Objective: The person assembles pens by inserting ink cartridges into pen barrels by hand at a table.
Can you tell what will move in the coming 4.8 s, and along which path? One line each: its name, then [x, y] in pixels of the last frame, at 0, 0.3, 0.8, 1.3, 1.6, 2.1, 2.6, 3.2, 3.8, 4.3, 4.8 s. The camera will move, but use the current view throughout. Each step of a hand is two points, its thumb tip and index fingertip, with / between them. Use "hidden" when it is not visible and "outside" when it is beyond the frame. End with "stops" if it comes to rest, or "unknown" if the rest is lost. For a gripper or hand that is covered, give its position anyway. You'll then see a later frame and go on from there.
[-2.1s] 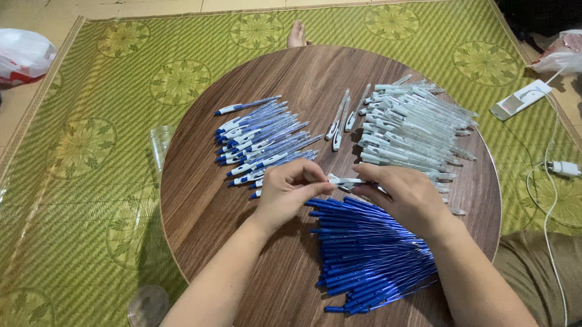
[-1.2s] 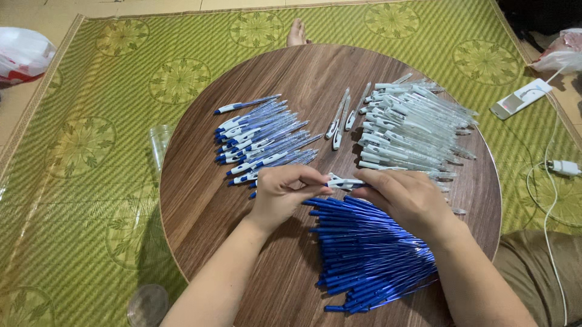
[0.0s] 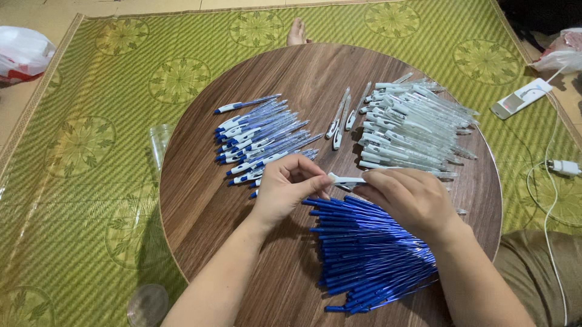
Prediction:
blue and white pen: [364, 181] [364, 177] [359, 174] [359, 174] [359, 177] [355, 178] [259, 135] hidden hidden hidden hidden
clear pen barrel with white clip: hidden [361, 193] [361, 193] [361, 193] [361, 193] [361, 193] [361, 193] [361, 193] [362, 184] [386, 154] [391, 146]
left hand: [334, 181]/[327, 176] [330, 173]/[325, 178] [328, 178]/[326, 168] [331, 178]/[328, 166] [330, 180]/[328, 174] [338, 188]/[330, 170] [233, 131]/[228, 130] [326, 178]/[328, 170] [322, 195]/[323, 194] [321, 198]/[320, 196] [325, 201]/[319, 199]
right hand: [362, 183]/[363, 176] [363, 179]/[363, 172] [363, 177]/[358, 172] [360, 176]/[356, 174] [360, 177]/[357, 175] [357, 177]/[353, 174] [391, 149]/[394, 126] [378, 191]/[380, 184] [363, 194]/[368, 187] [377, 165]/[381, 154] [381, 158]/[386, 147]

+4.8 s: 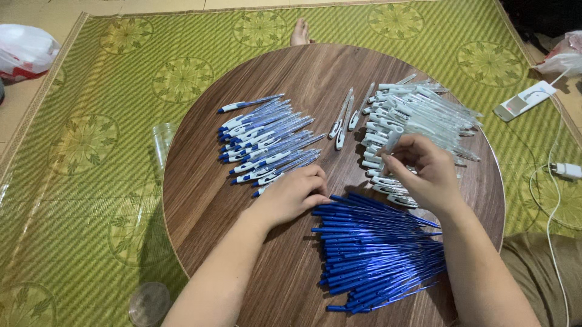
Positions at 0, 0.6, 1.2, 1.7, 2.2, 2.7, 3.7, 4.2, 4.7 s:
clear pen barrel with white clip: [396, 148] [403, 144] [414, 137] [400, 146] [384, 152] [363, 165] [359, 172] stops
blue ink cartridge: [359, 207] [362, 188] [339, 152] [338, 156] [340, 159] [351, 166] [354, 172] stops
left hand: [328, 202]/[321, 200] [321, 189]/[317, 188] [297, 164]/[293, 164] [301, 165]/[296, 165] [316, 168]/[322, 161] [320, 175]/[313, 169] [331, 183]/[321, 176] [329, 188]/[317, 176] [329, 183]/[319, 174]
right hand: [384, 160]/[390, 148] [386, 155]/[393, 142] [421, 137]/[422, 135] [410, 142]/[412, 140] [399, 152]/[394, 145] [376, 160]/[371, 159] [374, 163]/[377, 177] [369, 169]/[369, 175] [369, 169]/[371, 176]

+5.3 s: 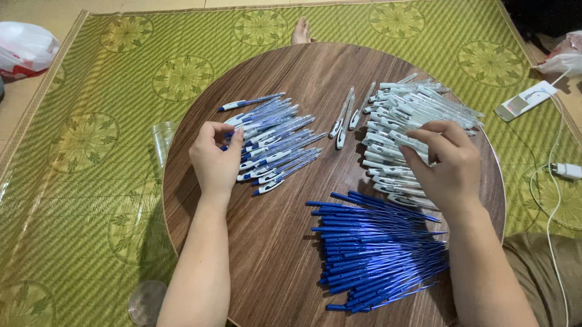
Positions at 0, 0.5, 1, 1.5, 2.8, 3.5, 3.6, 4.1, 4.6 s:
clear pen barrel with white clip: hidden hidden [406, 167] [410, 148] [400, 154] [362, 181] [364, 181] [251, 118] [245, 102]
blue ink cartridge: [369, 204] [369, 204] [371, 204] [340, 155] [346, 162] hidden hidden hidden hidden
left hand: [239, 131]/[232, 132] [318, 178]/[321, 172] [335, 196]/[336, 191] [298, 163]/[300, 160] [305, 168]/[306, 166] [338, 185]/[334, 175] [340, 185]/[336, 176] [244, 129]/[243, 125] [230, 132]/[234, 124]
right hand: [404, 144]/[407, 133] [393, 178]/[393, 171] [400, 173]/[403, 167] [412, 150]/[419, 142] [391, 158]/[393, 150] [355, 182]/[348, 184] [358, 178]/[351, 180] [388, 151]/[387, 136] [393, 149]/[390, 135]

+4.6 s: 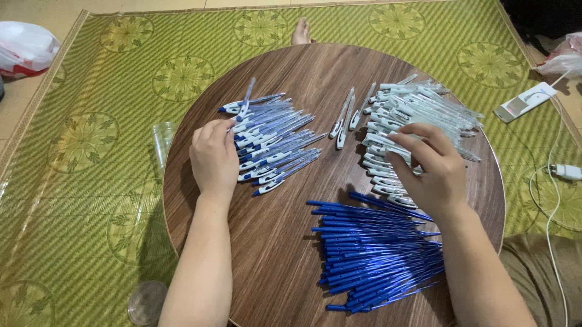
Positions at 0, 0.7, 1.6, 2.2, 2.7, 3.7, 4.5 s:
clear pen barrel with white clip: [246, 102] [229, 81] [240, 102] stops
clear pen barrel with white clip: hidden hidden hidden [397, 181] [394, 179] [406, 153] [359, 178]
blue ink cartridge: hidden hidden hidden hidden [352, 214] [325, 163] [344, 182]
left hand: [230, 132]/[234, 124] [210, 95]/[209, 86] [220, 114]/[224, 103] [298, 165]/[302, 149] [314, 210]/[308, 208] [280, 171]/[278, 173] [308, 191]/[307, 188]
right hand: [393, 149]/[389, 135] [399, 156]/[395, 145] [412, 157]/[409, 149] [394, 185]/[394, 171] [394, 183]/[395, 175] [407, 154]/[410, 147] [368, 181]/[358, 179]

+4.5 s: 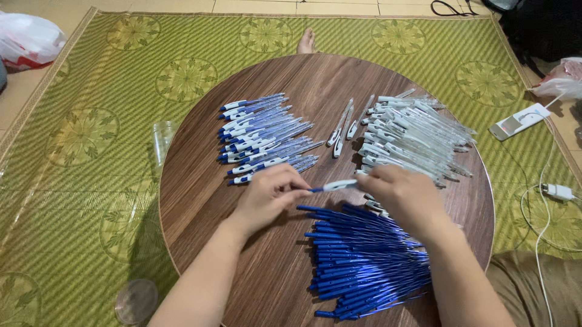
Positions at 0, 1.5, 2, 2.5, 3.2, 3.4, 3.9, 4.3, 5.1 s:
clear pen barrel with white clip: hidden [400, 199] [406, 186] [414, 163] [403, 170] [401, 170] [389, 176] [349, 191] [326, 177]
blue ink cartridge: [337, 215] [337, 215] [341, 214] [337, 195] [321, 170] [322, 171] [323, 176] [343, 191] [323, 178]
left hand: [310, 192]/[309, 190] [303, 189]/[303, 183] [304, 209]/[301, 202] [295, 192]/[292, 192] [276, 175]/[277, 174] [276, 175]/[276, 176] [280, 179]/[275, 180] [314, 191]/[310, 189] [299, 162]/[296, 168]
right hand: [369, 186]/[359, 183] [397, 205]/[392, 199] [394, 187]/[392, 186] [410, 166]/[410, 157] [397, 175]/[393, 169] [396, 175]/[390, 170] [383, 178]/[380, 174] [345, 195]/[342, 193] [350, 186]/[347, 177]

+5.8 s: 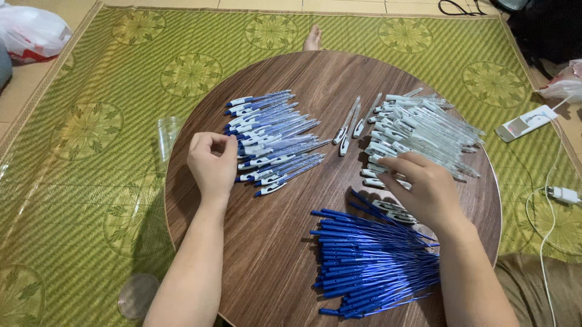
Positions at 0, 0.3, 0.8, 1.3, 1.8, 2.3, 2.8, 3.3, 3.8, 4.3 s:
clear pen barrel with white clip: [409, 211] [409, 211] [408, 209] [421, 181] [419, 166] [418, 168] [397, 180] [366, 182] [365, 187] [271, 137]
blue ink cartridge: [384, 215] [384, 215] [384, 216] [374, 196] [343, 165] [345, 167] [350, 180] hidden hidden hidden
left hand: [234, 137]/[230, 145] [273, 150]/[269, 154] [337, 197]/[351, 192] [333, 193]/[329, 187] [301, 170]/[300, 167] [302, 172]/[299, 169] [314, 180]/[309, 175] [329, 177]/[325, 177] [336, 183]/[334, 179] [235, 126]/[235, 126]
right hand: [383, 175]/[378, 164] [387, 200]/[389, 196] [412, 214]/[398, 208] [420, 189]/[416, 183] [427, 172]/[425, 168] [421, 174]/[420, 169] [393, 181]/[389, 174] [366, 183]/[361, 180] [366, 188]/[360, 185] [385, 168]/[388, 140]

